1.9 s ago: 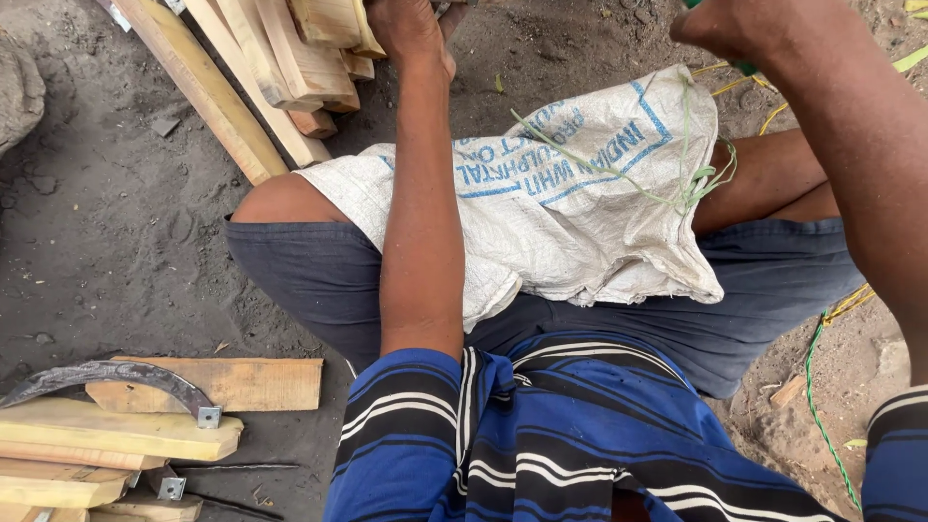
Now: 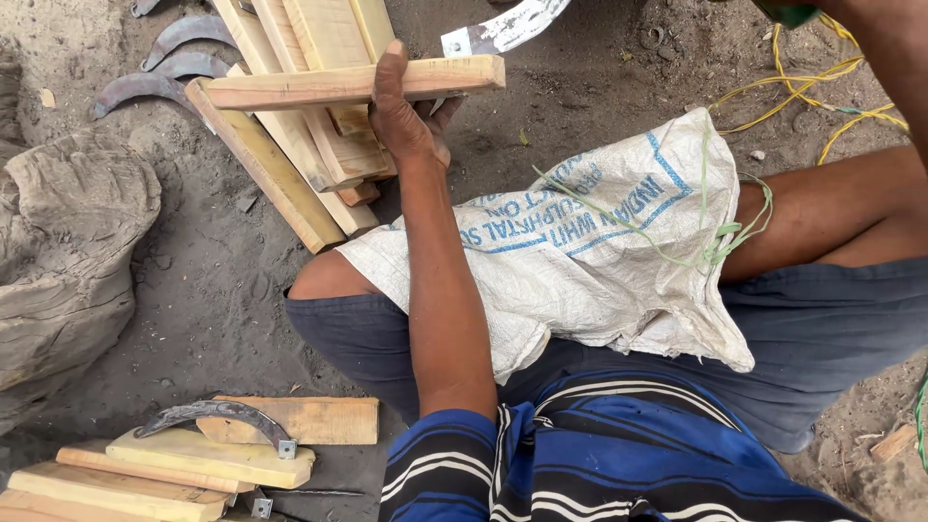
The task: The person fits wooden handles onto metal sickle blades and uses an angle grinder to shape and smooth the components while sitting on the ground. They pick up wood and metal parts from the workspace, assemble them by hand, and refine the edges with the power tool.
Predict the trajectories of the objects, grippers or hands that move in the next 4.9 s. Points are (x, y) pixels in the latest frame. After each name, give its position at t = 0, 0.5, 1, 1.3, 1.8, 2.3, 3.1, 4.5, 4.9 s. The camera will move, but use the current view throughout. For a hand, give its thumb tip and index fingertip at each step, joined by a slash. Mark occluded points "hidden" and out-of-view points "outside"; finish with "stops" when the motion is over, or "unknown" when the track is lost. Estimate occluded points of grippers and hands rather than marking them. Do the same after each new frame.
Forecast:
sickle with wooden handle: (380, 81) (369, 69) (376, 65) (381, 61) (398, 61) (454, 55) (378, 99) (392, 86) (393, 79)
green angle grinder: hidden hidden (734, 37) (690, 32) (634, 18) (615, 26) (609, 28) hidden outside
left hand: (398, 61)/(399, 54) (392, 54)/(401, 45) (403, 47)/(413, 44) (412, 39)/(425, 36) (442, 45)/(428, 34) (432, 46)/(433, 48) (412, 68)/(408, 58) (425, 61)/(423, 52) (428, 44)/(430, 38)

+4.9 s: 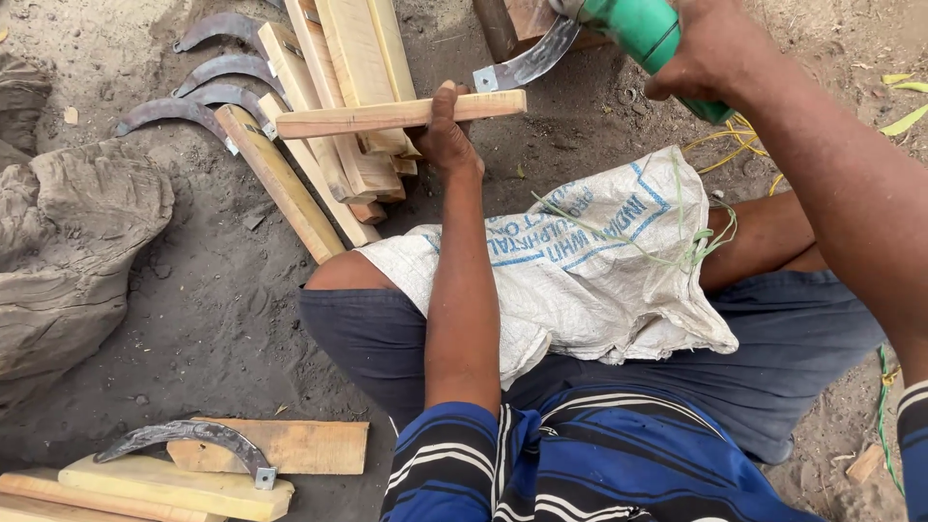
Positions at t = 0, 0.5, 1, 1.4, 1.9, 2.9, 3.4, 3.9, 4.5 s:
sickle with wooden handle: (412, 113) (415, 109) (420, 107) (419, 103) (397, 88) (559, 209) (550, 204) (547, 199) (532, 211)
green angle grinder: (641, 26) (599, 64) outside (637, 5) outside outside (677, 13) (669, 38) (637, 69)
left hand: (447, 85)/(446, 84) (454, 89)/(432, 88) (453, 79)/(443, 77) (453, 74)/(444, 72) (454, 70)/(401, 51) (601, 237)/(523, 182) (596, 231)/(514, 183) (591, 227)/(511, 182) (563, 238)/(510, 180)
right hand: (660, 84)/(684, 24) (614, 130)/(637, 83) (657, 59)/outside (665, 88)/(685, 37) outside (687, 74)/outside (663, 66)/outside (662, 81)/(677, 13) (637, 117)/(645, 52)

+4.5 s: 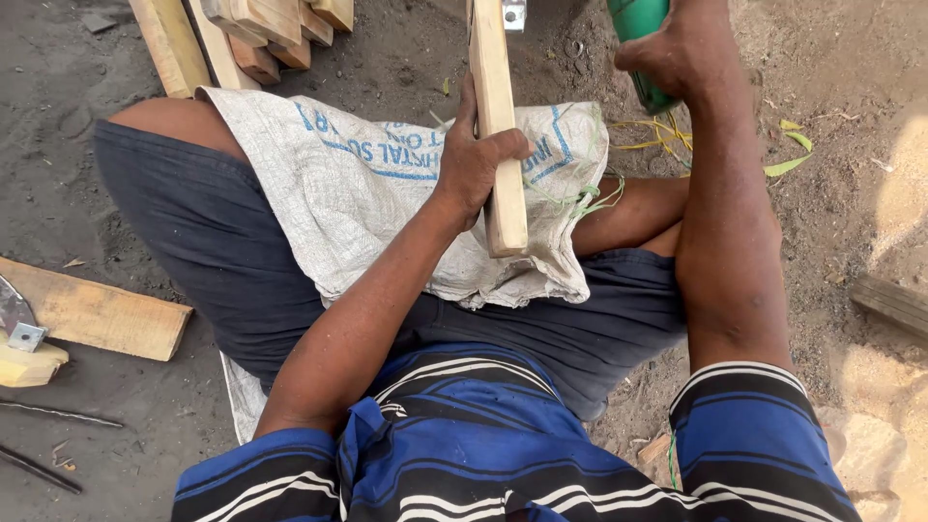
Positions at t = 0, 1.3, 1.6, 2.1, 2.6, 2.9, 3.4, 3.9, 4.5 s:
sickle with wooden handle: (496, 116) (491, 110) (496, 116) (503, 134) (494, 133) (498, 131) (491, 130) (478, 121) (471, 115)
green angle grinder: (639, 17) outside outside outside outside outside outside (626, 3) outside
left hand: (522, 152)/(482, 78) (518, 136)/(486, 77) (529, 147)/(484, 86) (536, 167)/(470, 101) (532, 176)/(462, 104) (534, 176)/(466, 101) (531, 179)/(455, 105) (511, 169)/(449, 93) (503, 124)/(454, 51)
right hand: (621, 68)/(652, 4) (609, 64)/outside (605, 56)/outside (627, 39)/outside (626, 30)/outside (595, 58)/outside (628, 17)/outside (608, 59)/outside (674, 11)/outside

